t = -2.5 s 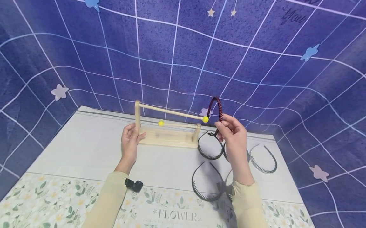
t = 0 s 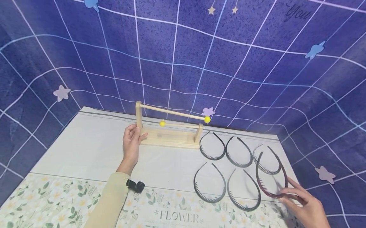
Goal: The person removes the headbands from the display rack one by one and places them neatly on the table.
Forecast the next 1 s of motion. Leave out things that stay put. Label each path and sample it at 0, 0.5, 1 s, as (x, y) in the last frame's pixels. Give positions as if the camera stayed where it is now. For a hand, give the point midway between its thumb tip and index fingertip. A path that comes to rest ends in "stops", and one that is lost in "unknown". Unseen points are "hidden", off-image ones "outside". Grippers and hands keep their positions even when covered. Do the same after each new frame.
dark red toothed headband: (271, 175) (279, 193) (279, 196)
right hand: (278, 195) (287, 211) (288, 213)

